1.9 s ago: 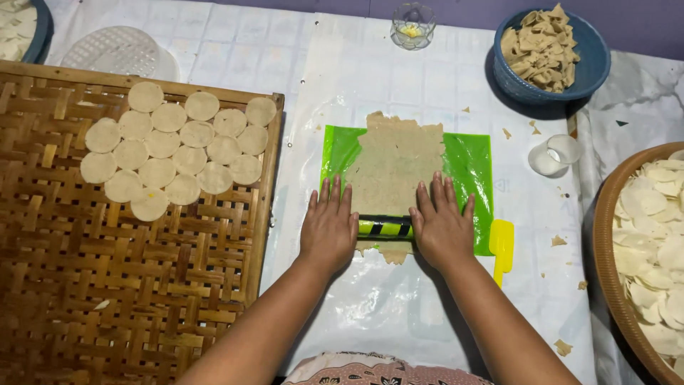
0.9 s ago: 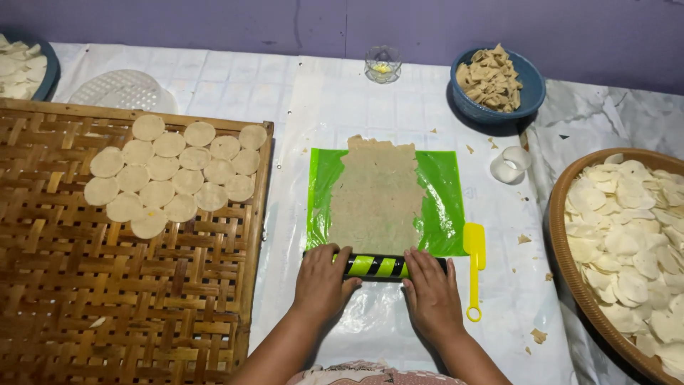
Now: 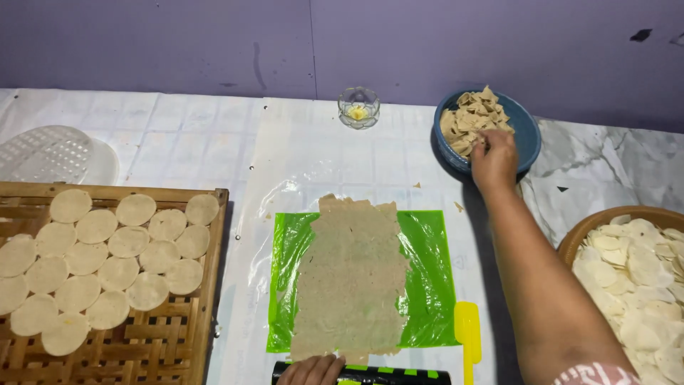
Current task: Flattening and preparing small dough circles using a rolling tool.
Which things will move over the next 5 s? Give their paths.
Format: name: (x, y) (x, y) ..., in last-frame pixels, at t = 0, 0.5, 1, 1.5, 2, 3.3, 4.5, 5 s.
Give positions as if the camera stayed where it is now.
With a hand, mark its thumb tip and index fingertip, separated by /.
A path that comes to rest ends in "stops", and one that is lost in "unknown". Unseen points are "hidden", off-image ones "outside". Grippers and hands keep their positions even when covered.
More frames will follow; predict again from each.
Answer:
green and black striped rolling pin: (363, 376) (360, 374) (357, 371) (365, 369) outside (316, 283) (321, 289) (316, 327)
handful of beige dough: (479, 130) (485, 94) (545, 79) (344, 237) (298, 283) (295, 257) stops
right hand: (480, 145)/(480, 135) (488, 102)/(492, 89) (566, 82)/(552, 68) (347, 241)/(342, 219) (325, 297)/(318, 276) (322, 263)/(334, 239) (346, 233)/(365, 213) (352, 284)/(364, 256)

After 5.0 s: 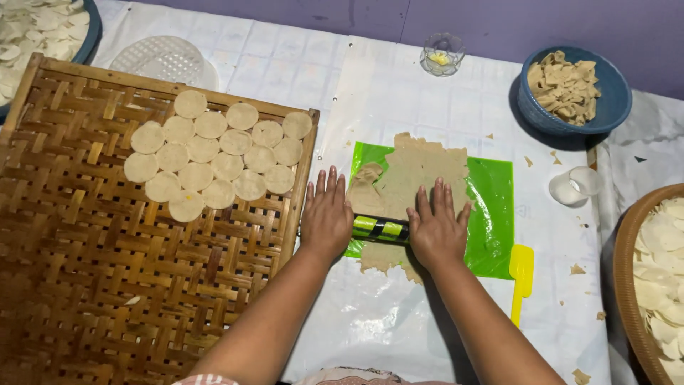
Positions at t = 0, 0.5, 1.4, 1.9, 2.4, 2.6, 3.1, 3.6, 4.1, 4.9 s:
green and black striped rolling pin: (383, 230) (386, 226) (384, 237) (380, 190) (380, 202) (381, 210) (372, 240) (373, 227) (381, 173) (380, 176)
left hand: (346, 206)/(341, 177) (345, 194)/(339, 170) (350, 238)/(337, 208) (352, 160)/(342, 143) (345, 174)/(338, 154) (343, 170)/(336, 144) (334, 222)/(327, 193) (336, 239)/(338, 207) (356, 146)/(347, 128) (341, 180)/(334, 158)
right hand: (410, 209)/(422, 189) (405, 191)/(421, 170) (400, 254)/(406, 223) (396, 161)/(407, 144) (405, 179)/(415, 161) (405, 174)/(415, 159) (396, 227)/(405, 201) (407, 248)/(405, 220) (397, 160)/(407, 146) (374, 210)/(385, 179)

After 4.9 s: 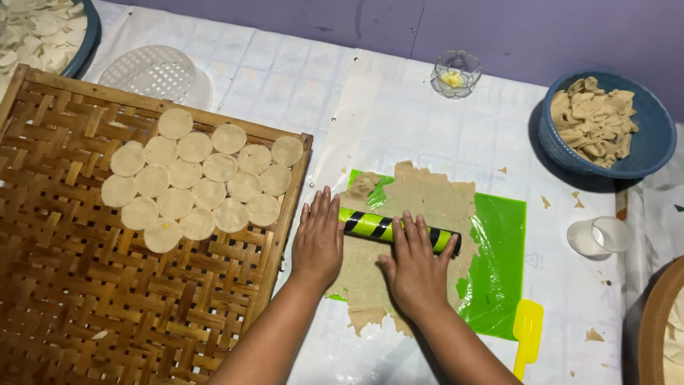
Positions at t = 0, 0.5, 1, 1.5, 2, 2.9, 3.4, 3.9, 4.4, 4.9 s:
green and black striped rolling pin: (386, 229) (392, 190) (392, 205) (394, 189) (421, 168) (394, 212) (395, 194) (384, 217) (386, 189) (389, 208)
left hand: (343, 223)/(338, 196) (365, 147)/(358, 129) (362, 165)/(352, 144) (364, 132)/(350, 119) (370, 173)/(364, 157) (352, 181)/(361, 160) (367, 145)/(364, 123) (343, 198)/(335, 172) (357, 153)/(350, 135) (352, 193)/(342, 167)
right hand: (379, 255)/(394, 221) (394, 162)/(406, 145) (395, 204)/(411, 182) (387, 210)/(400, 179) (425, 189)/(430, 177) (390, 226)/(400, 200) (405, 164)/(415, 151) (384, 227)/(401, 191) (393, 166)/(410, 151) (387, 212)/(408, 185)

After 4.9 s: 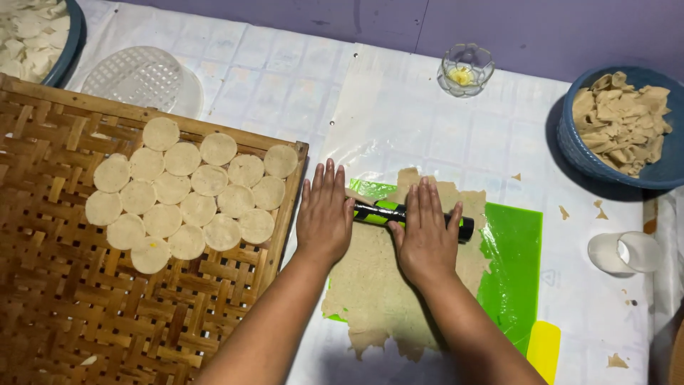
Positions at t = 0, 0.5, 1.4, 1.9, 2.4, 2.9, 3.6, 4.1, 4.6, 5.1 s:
green and black striped rolling pin: (392, 215) (394, 185) (447, 189) (392, 213) (390, 215) (392, 188) (400, 230) (400, 223) (403, 193) (401, 213)
left hand: (352, 199)/(341, 169) (362, 132)/(345, 116) (332, 203)/(352, 191) (354, 185)/(350, 162) (351, 196)/(341, 168) (369, 149)/(352, 133) (362, 212)/(351, 184) (363, 198)/(351, 169) (371, 145)/(360, 122) (365, 181)/(356, 156)
right hand: (391, 220)/(413, 188) (395, 208)/(404, 180) (442, 217)/(464, 191) (379, 218)/(401, 189) (378, 220)/(403, 189) (382, 187)/(405, 161) (395, 230)/(419, 200) (396, 216)/(422, 184) (407, 155)/(426, 133) (396, 196)/(420, 168)

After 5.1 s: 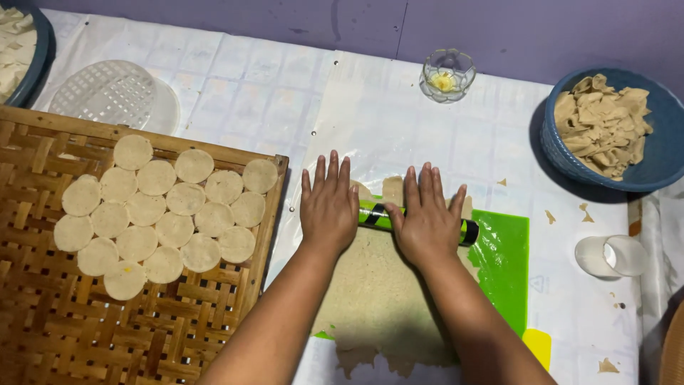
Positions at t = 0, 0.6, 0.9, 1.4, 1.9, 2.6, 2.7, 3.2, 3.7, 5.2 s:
green and black striped rolling pin: (393, 218) (402, 221) (386, 287) (378, 315) (377, 313) (380, 339) (378, 354) (418, 322) (418, 255) (428, 207)
left hand: (355, 187)/(345, 162) (361, 172)/(347, 152) (344, 231)/(331, 199) (331, 283)/(324, 246) (336, 279)/(323, 246) (342, 324)/(328, 285) (341, 352)/(332, 313) (374, 336)/(374, 304) (399, 236)/(382, 203) (387, 162)/(370, 136)
right hand: (387, 201)/(411, 171) (417, 243)/(419, 211) (396, 309)/(398, 273) (403, 299)/(415, 268) (401, 299)/(422, 263) (399, 338)/(425, 294) (401, 373)/(422, 328) (461, 349)/(452, 317) (442, 240)/(461, 210) (512, 231)/(514, 218)

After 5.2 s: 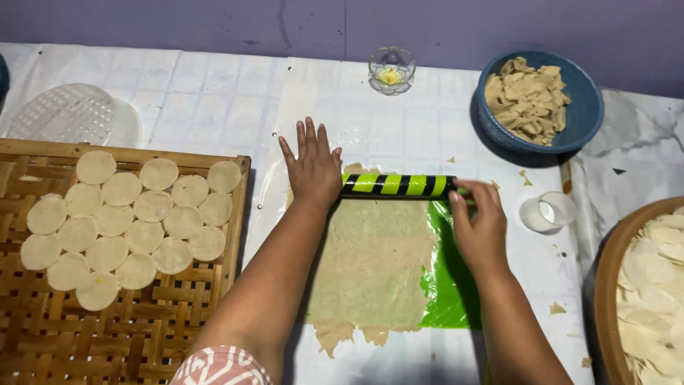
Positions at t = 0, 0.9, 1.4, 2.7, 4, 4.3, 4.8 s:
green and black striped rolling pin: (381, 186) (330, 244) (316, 277) stops
yellow plastic spatula: hidden (473, 311) (351, 293) (415, 305) (521, 309) (524, 305) (525, 296)
small beige dough trimmings: (347, 336) (347, 336) (347, 336) (369, 352) (424, 297) (434, 298) (428, 311)
left hand: (338, 148)/(321, 127) (316, 269)/(299, 233) (276, 309)/(271, 291) (357, 369)/(354, 348) (419, 294)/(419, 286) (421, 330)/(438, 298) (407, 315)/(408, 271)
right hand: (453, 195)/(454, 184) (464, 336)/(469, 319) (330, 325)/(334, 319) (410, 329)/(410, 321) (525, 319)/(529, 310) (527, 311)/(536, 300) (527, 299)/(548, 282)

